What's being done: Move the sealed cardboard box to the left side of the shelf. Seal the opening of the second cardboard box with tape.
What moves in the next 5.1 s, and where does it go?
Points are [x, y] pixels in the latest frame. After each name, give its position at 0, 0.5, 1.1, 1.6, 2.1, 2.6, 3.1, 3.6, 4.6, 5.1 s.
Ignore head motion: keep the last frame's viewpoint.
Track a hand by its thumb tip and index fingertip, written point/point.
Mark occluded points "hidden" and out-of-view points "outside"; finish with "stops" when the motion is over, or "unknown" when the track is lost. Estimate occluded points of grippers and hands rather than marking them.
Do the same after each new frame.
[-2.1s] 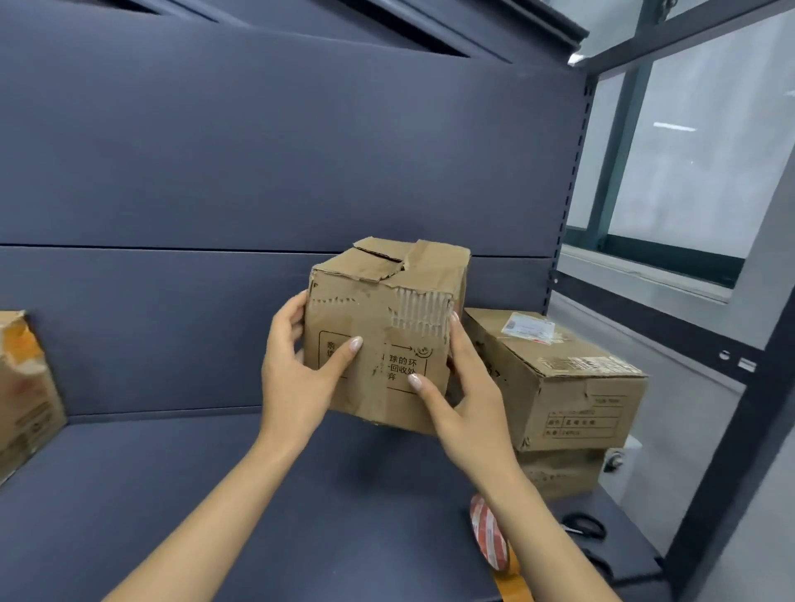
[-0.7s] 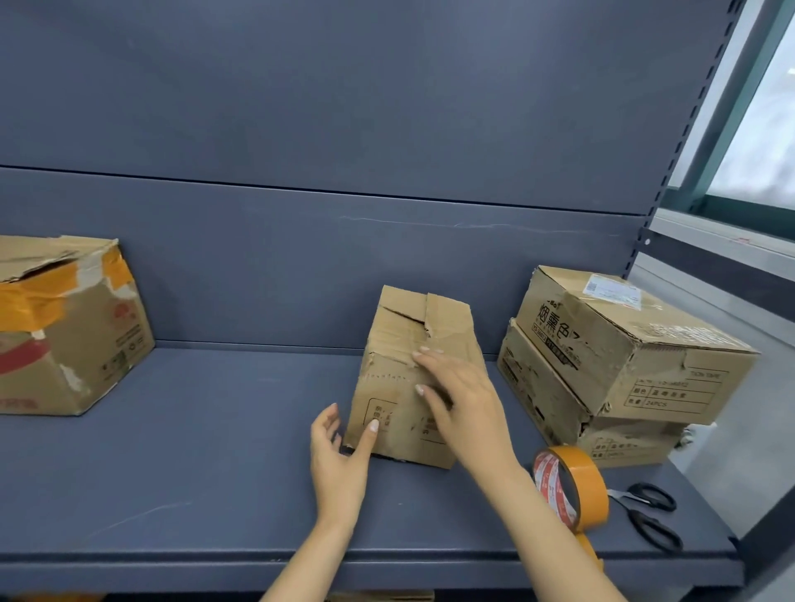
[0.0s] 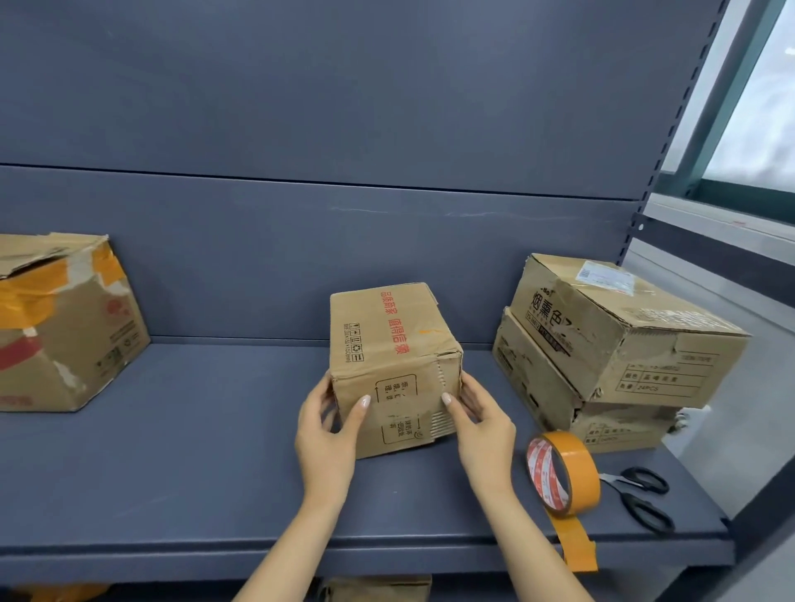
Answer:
roll of orange tape: [563, 473] [563, 473] [563, 473] [568, 470] [566, 469] [563, 462] [531, 401] [534, 407] [544, 448] [556, 461]
left hand: [366, 399]/[337, 371] [371, 379]/[346, 350] [494, 451]/[477, 414] [598, 497]/[582, 503] [589, 492]/[576, 511] [578, 466]/[590, 466] [544, 421]/[553, 415] [553, 405]/[549, 399] [570, 496]/[547, 465] outside
right hand: [444, 400]/[456, 371] [437, 417]/[457, 380] [579, 536]/[578, 522] [589, 548]/[574, 575] [574, 555]/[566, 580] [589, 598]/[575, 598] [636, 599]/outside outside outside outside

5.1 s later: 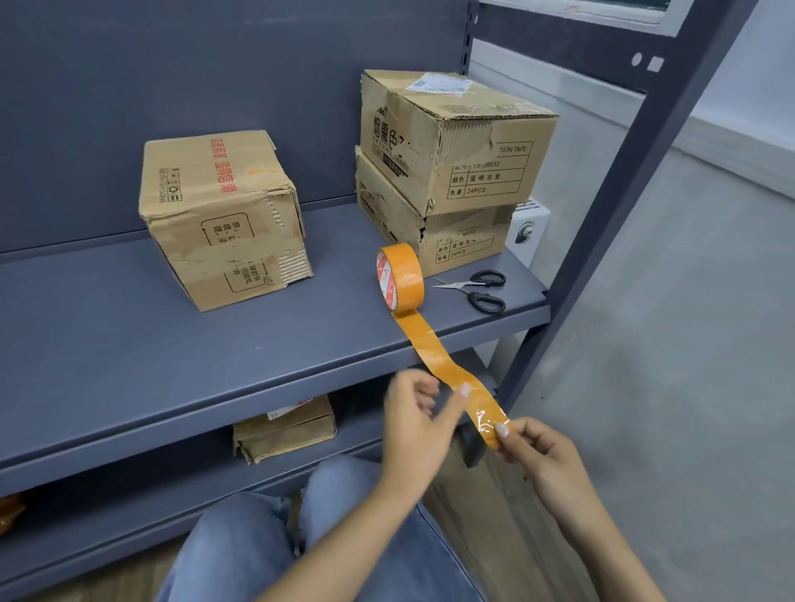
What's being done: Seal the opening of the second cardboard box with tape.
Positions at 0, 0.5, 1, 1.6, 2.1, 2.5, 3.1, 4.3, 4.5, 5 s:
black-handled scissors: [477, 289] [477, 289] [477, 289] [477, 289] [472, 288] [492, 298] [494, 373] [500, 375] [516, 336] [475, 284]
cut strip of orange tape: hidden hidden hidden hidden hidden hidden hidden [467, 475] [458, 439] [426, 367]
left hand: [464, 384]/[439, 383] [483, 435]/[489, 433] [475, 420]/[480, 433] [480, 415]/[478, 418] [471, 442]/[468, 438] [471, 442]/[470, 438] [465, 440]/[466, 437] [461, 473]/[459, 471] [451, 436]/[453, 437] [418, 364]/[420, 362]
right hand: [495, 428]/[492, 449] [490, 435]/[475, 450] [503, 440]/[479, 453] [534, 382]/[520, 367] [477, 293]/[477, 269] [499, 311]/[506, 285] [498, 378]/[498, 382] [505, 388]/[505, 379] [521, 350]/[515, 330] [478, 294]/[488, 263]

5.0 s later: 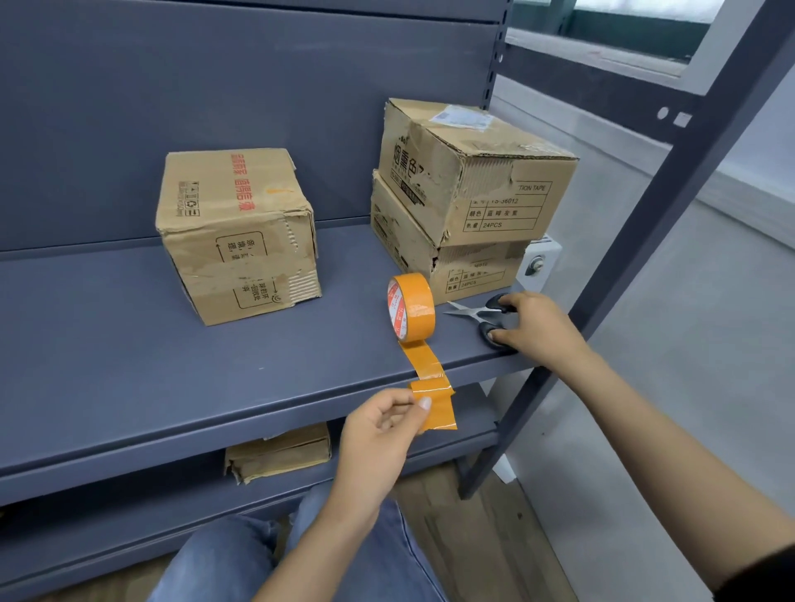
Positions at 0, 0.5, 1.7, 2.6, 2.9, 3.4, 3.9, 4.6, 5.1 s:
black-handled scissors: [486, 318] hidden [434, 298] stops
cut strip of orange tape: [434, 405] [407, 383] [315, 230] [303, 222] [303, 227] [302, 229] stops
left hand: [425, 400]/[427, 398] [401, 387]/[402, 383] [316, 256]/[318, 257] [294, 224]/[298, 225] [296, 233]/[300, 235] [297, 236]/[301, 238] [297, 239]/[302, 239] [297, 242]/[301, 241] [292, 245]/[301, 246]
right hand: [489, 328]/[499, 297] [411, 306]/[414, 333] [300, 175]/[297, 175] [284, 192]/[284, 186] [283, 194]/[282, 185] [282, 189]/[276, 183] [289, 188]/[276, 182] [284, 203]/[280, 197] [294, 222]/[286, 202]

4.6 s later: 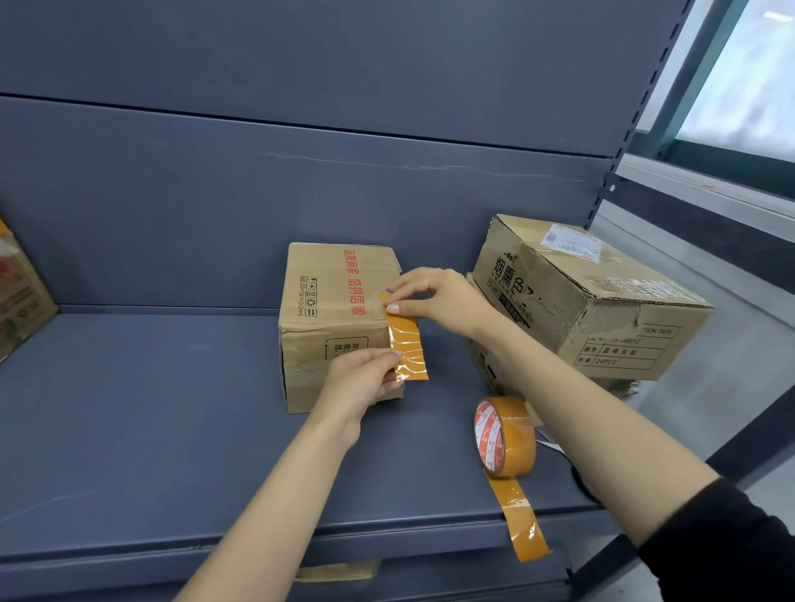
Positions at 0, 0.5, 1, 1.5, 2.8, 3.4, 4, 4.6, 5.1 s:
left hand: [399, 350]/[405, 351] [393, 351]/[403, 355] [398, 365]/[395, 355] [390, 373]/[393, 372] [385, 348]/[382, 315] [379, 371]/[379, 319] [389, 319]/[382, 324] stops
right hand: [391, 308]/[387, 301] [397, 327]/[391, 305] [392, 332]/[389, 304] [393, 338]/[387, 303] [394, 345]/[385, 301] [398, 355]/[385, 303] [399, 317]/[397, 314] [403, 322]/[399, 315] [419, 318]/[405, 301]

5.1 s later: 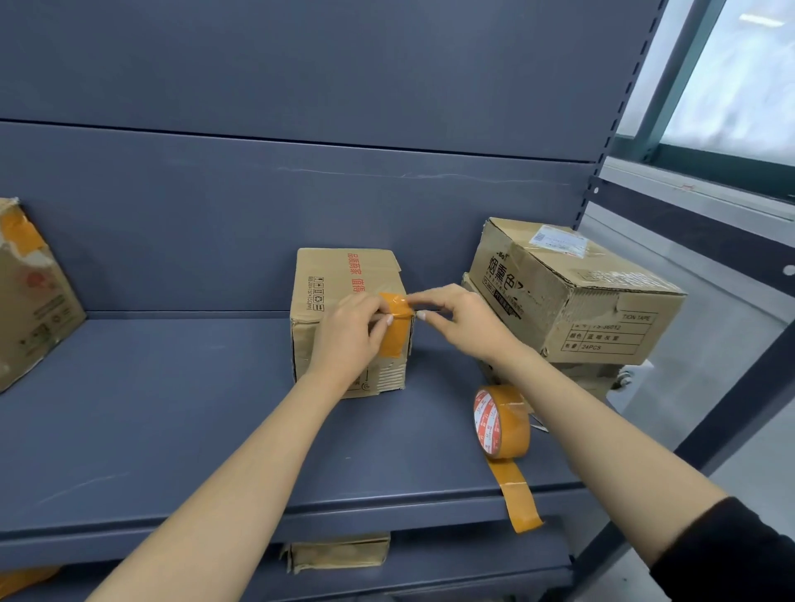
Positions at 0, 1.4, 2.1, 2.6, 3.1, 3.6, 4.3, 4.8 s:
roll of orange tape: [502, 422] [500, 420] [499, 415] [482, 385] [490, 389] [493, 399] [505, 409] [505, 409]
left hand: [387, 316]/[386, 315] [519, 453]/[506, 460] [516, 411]/[522, 407] [504, 391]/[504, 375] [518, 428]/[491, 434] [507, 447]/[485, 429] outside outside
right hand: [419, 311]/[405, 297] [527, 522]/[518, 541] [542, 503]/[539, 531] [633, 565]/outside outside outside outside outside

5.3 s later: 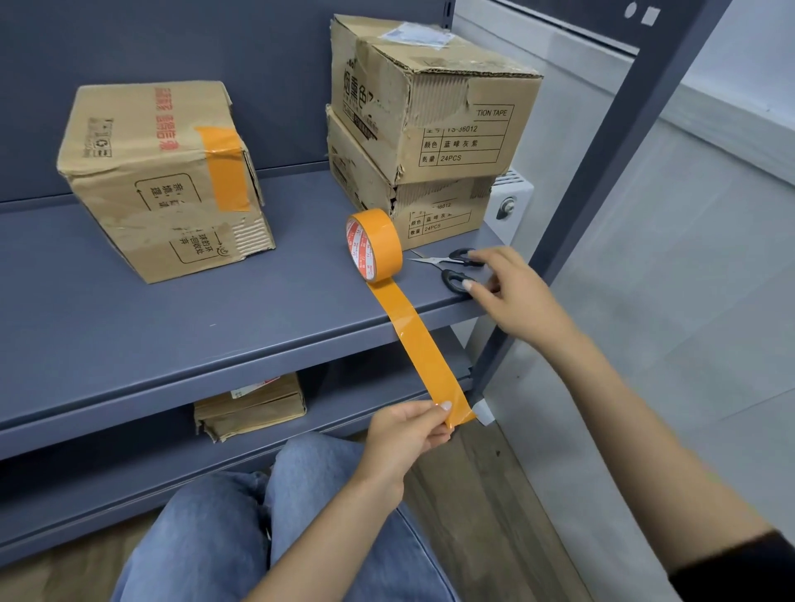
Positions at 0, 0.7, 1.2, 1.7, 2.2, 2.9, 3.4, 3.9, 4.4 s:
black-handled scissors: [451, 267] [455, 272] [475, 294] [465, 346] [464, 348] [487, 303] [451, 268] [439, 260] hidden
cut strip of orange tape: hidden hidden hidden hidden hidden [427, 415] [410, 373] [411, 345] [398, 329]
left hand: [449, 404]/[453, 408] [443, 411]/[447, 406] [446, 407]/[447, 409] [444, 410]/[442, 409] [436, 414]/[434, 410] [423, 413]/[422, 413] [403, 372]/[402, 374] [405, 347]/[409, 342] [393, 359]/[398, 354]
right hand: [467, 280]/[467, 254] [456, 286]/[469, 257] [481, 311]/[477, 294] [471, 354]/[473, 355] [468, 358]/[478, 359] [486, 314]/[483, 308] [451, 278]/[460, 255] [396, 290]/[404, 341] [376, 288]/[375, 301]

